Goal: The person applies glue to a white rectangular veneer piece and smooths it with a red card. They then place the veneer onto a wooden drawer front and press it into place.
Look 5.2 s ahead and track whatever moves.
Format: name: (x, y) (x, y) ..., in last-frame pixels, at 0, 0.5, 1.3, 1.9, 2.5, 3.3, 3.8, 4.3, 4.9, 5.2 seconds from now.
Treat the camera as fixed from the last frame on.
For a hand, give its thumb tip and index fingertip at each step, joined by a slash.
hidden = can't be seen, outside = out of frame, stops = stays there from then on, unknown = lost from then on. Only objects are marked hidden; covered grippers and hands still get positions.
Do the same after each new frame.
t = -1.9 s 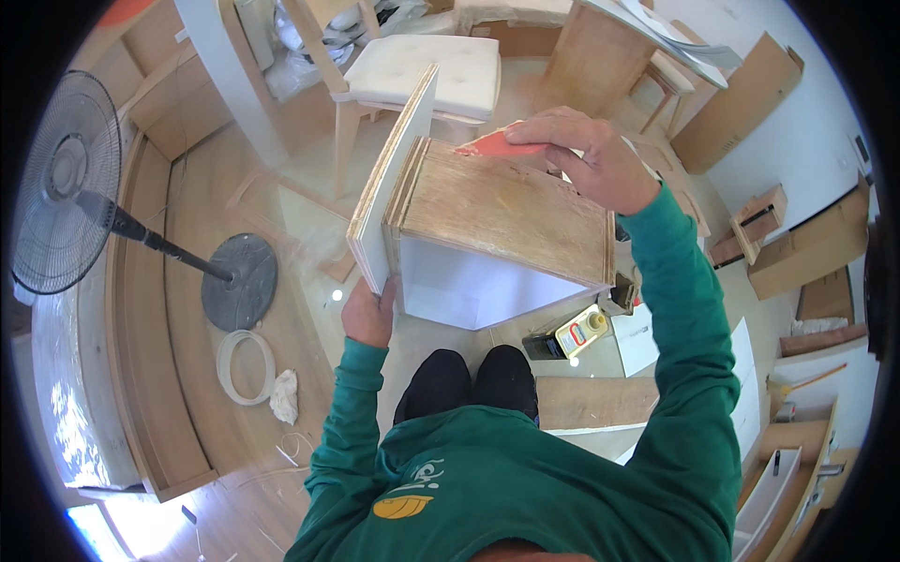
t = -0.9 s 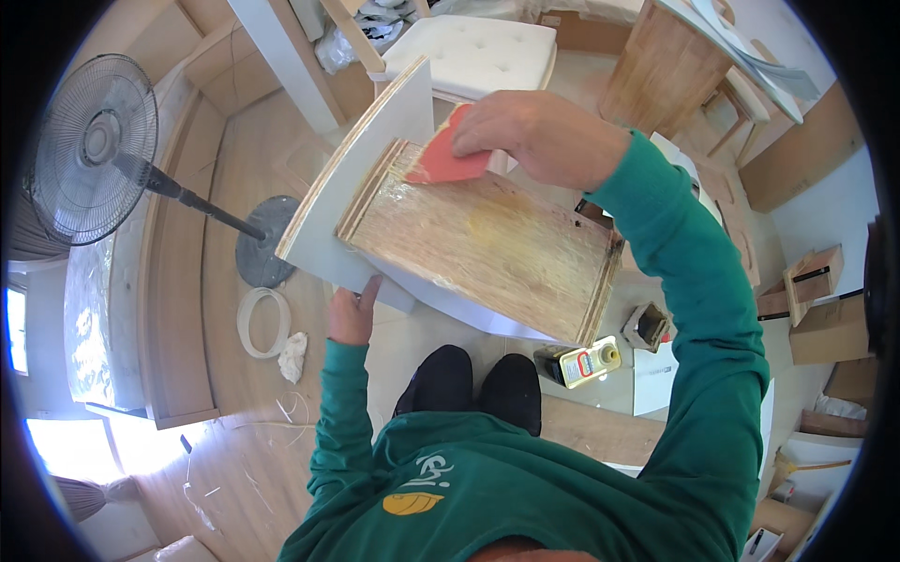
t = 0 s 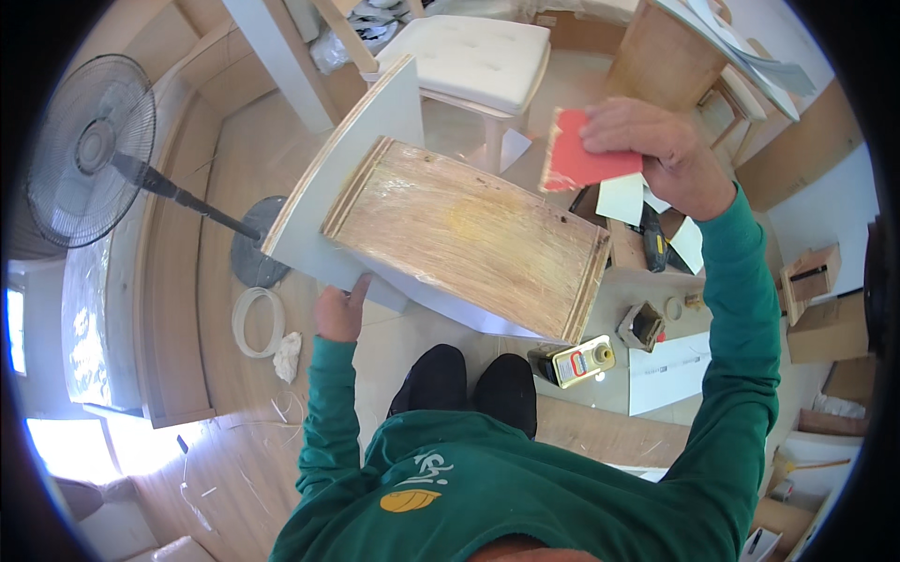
red spreader card: (585, 152) (454, 201) (587, 259) (669, 248) (433, 145) (601, 363) (599, 343) (597, 338) (580, 273) (584, 274)
yellow glue can: (575, 361) (575, 361) (575, 361) (575, 361) (575, 361) (575, 361) (575, 361) (569, 356) (560, 304) (563, 302)
left hand: (369, 279)/(359, 280) (365, 279)/(356, 278) (368, 274)/(357, 273) (376, 267)/(359, 255) (371, 277)/(360, 269) (356, 379)/(349, 358) (349, 423)/(348, 410) (342, 408)/(339, 399) (353, 405)/(350, 396) (367, 388)/(360, 377)
right hand: (613, 158)/(583, 149) (495, 186)/(472, 191) (633, 280)/(606, 258) (685, 270)/(667, 249) (469, 153)/(430, 145) (604, 385)/(607, 374) (588, 368)/(604, 354) (555, 359)/(573, 355) (566, 315)/(573, 302) (574, 336)/(575, 335)

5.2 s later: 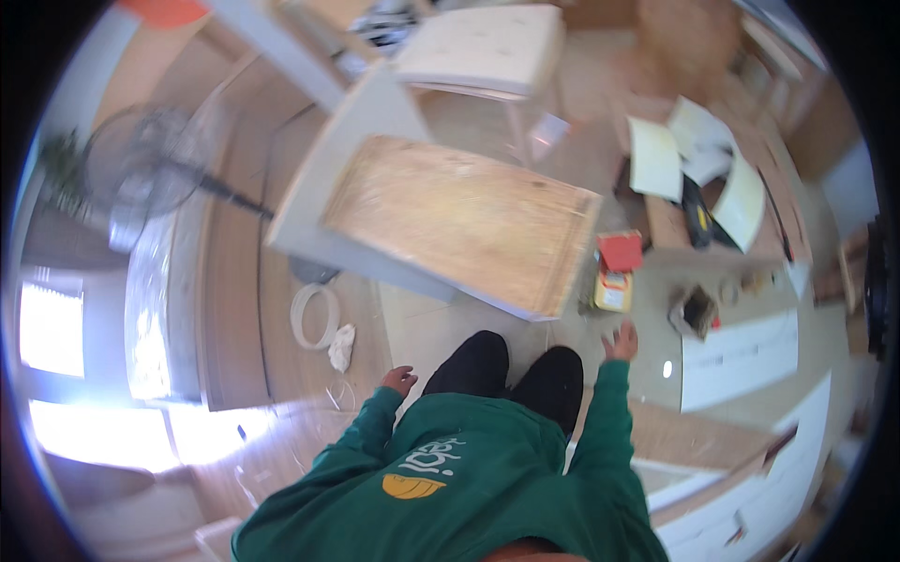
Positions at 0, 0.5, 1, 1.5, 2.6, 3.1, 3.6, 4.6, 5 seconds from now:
white rectangular veneer sheet: (654, 157) (654, 157) (654, 157) (654, 157) (718, 105) (507, 162) (223, 347) (230, 290) (238, 277)
left hand: (416, 379)/(411, 369) (424, 403)/(420, 393) (414, 388)/(413, 379) (415, 389)/(412, 386) (418, 388)/(413, 376) (291, 452)/(178, 373) (272, 428)/(151, 315) (211, 372)/(259, 273) (216, 349)/(253, 264)
right hand: (624, 323)/(627, 323) (568, 397)/(579, 384) (571, 382)/(579, 377) (641, 213)/(631, 209) (717, 143)/(715, 136) (722, 549)/(737, 484) (314, 558)/(271, 439) (331, 399)/(342, 349) (468, 413)/(474, 396)

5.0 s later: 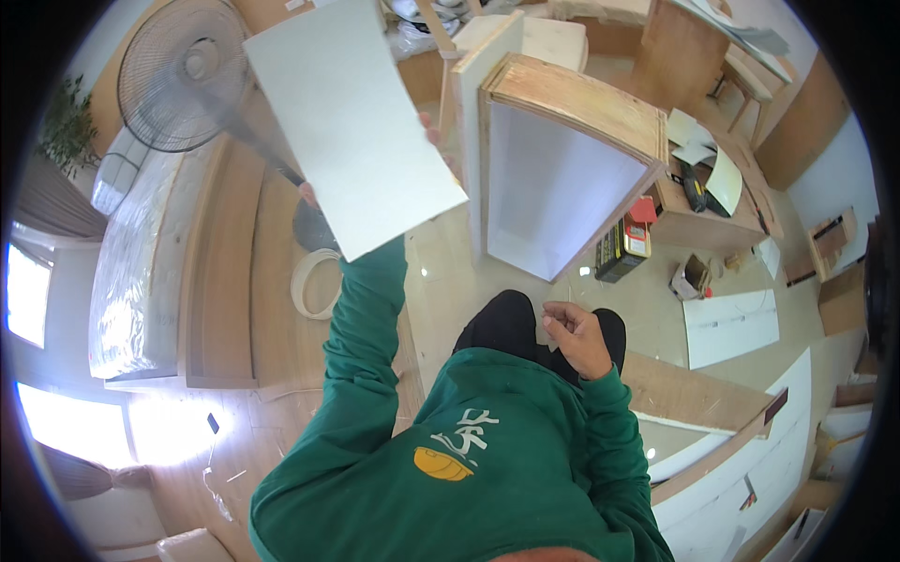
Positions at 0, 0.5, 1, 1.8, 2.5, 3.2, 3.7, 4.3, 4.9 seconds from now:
white rectangular veneer sheet: (354, 124) (344, 122) (407, 162) (396, 193) (443, 230) (435, 255) (448, 242) (463, 255) (616, 238)
left hand: (297, 194)/(389, 108) (295, 199)/(369, 119) (360, 252)/(438, 171) (348, 259)/(396, 221) (383, 268)/(424, 232) unknown
right hand: (547, 321)/(545, 309) (568, 351)/(570, 343) (486, 243)/(524, 175) (393, 231)/(457, 151) (495, 229)/(498, 194) (492, 239)/(490, 204) (469, 259)/(503, 209) (431, 317)/(495, 212) (527, 332)/(593, 215)

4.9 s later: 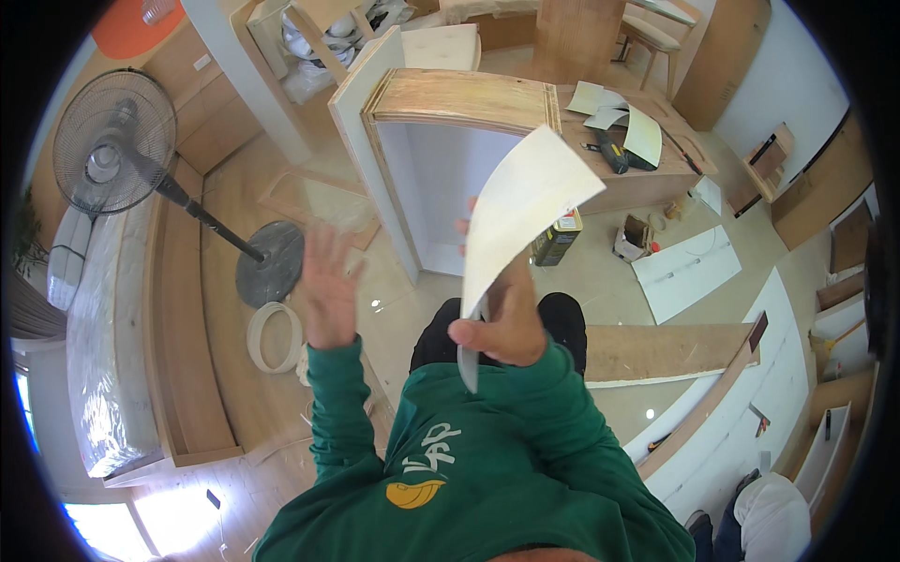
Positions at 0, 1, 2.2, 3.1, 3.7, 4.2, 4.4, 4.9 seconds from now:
white rectangular veneer sheet: (517, 218) (605, 263) (633, 287) (600, 271) (604, 252) (604, 246) (599, 247) (613, 273)
left hand: (327, 282)/(325, 235) (442, 303)/(468, 308) (451, 305)/(476, 314) stops
right hand: (448, 334)/(495, 202) (639, 288)/(574, 214) (652, 335)/(609, 256) (606, 309)/(589, 243) (581, 313)/(585, 235) (574, 318)/(582, 235) (564, 330)/(576, 240) (524, 357)/(549, 275)

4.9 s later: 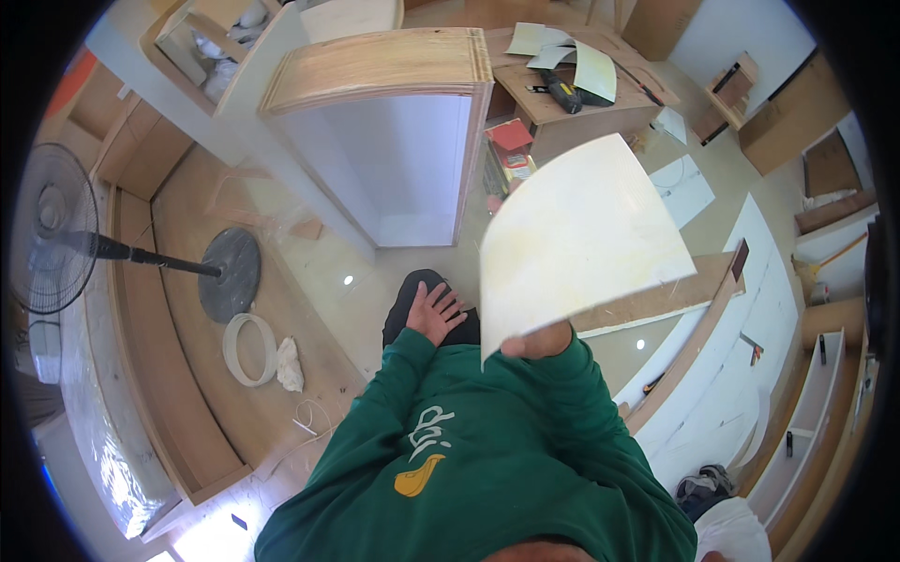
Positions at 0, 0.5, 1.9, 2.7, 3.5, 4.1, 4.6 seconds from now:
white rectangular veneer sheet: (579, 242) (592, 247) (580, 226) hidden (541, 215) (560, 189) (533, 197)
right hand: (488, 353)/(505, 251) (535, 212)/(482, 180) (597, 293)/(555, 142) unknown

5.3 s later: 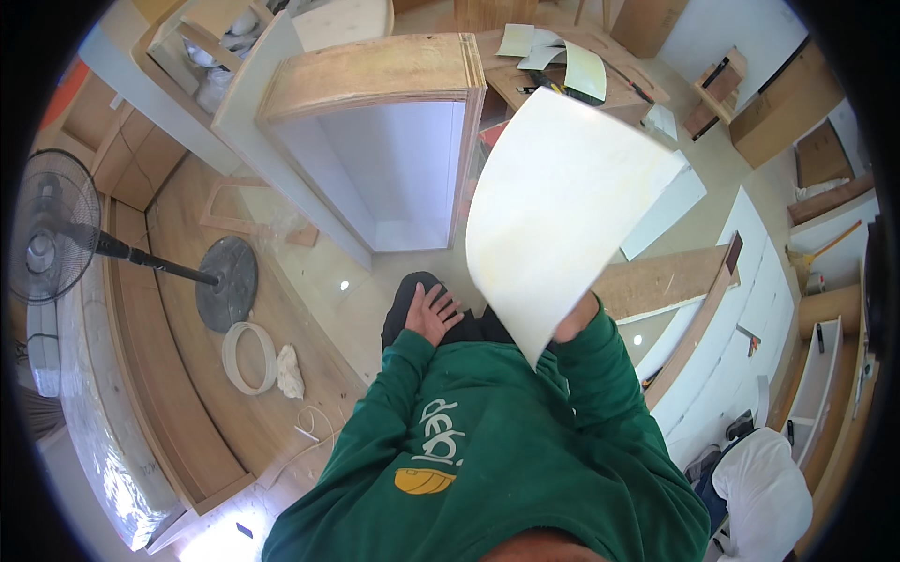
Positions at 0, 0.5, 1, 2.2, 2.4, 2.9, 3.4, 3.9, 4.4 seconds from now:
white rectangular veneer sheet: (560, 211) (574, 225) (578, 184) (598, 180) (604, 193) (538, 275) (523, 272) (730, 292) (794, 289)
left hand: (418, 285)/(440, 286) (416, 286)/(439, 288) (394, 292)/(425, 287) (398, 281)/(394, 272) (391, 316)/(386, 306) (447, 309)/(437, 294) (429, 347)/(421, 330) (363, 75)/(332, 90) (367, 87)/(338, 106)
right hand: (566, 335)/(513, 184) (657, 280)/(548, 148) (667, 252)/(563, 152) (671, 190)/(580, 129) (662, 224)/(588, 152) (455, 333)/(463, 268) (477, 312)/(525, 242) (713, 348)/(742, 256) (776, 343)/(803, 257)

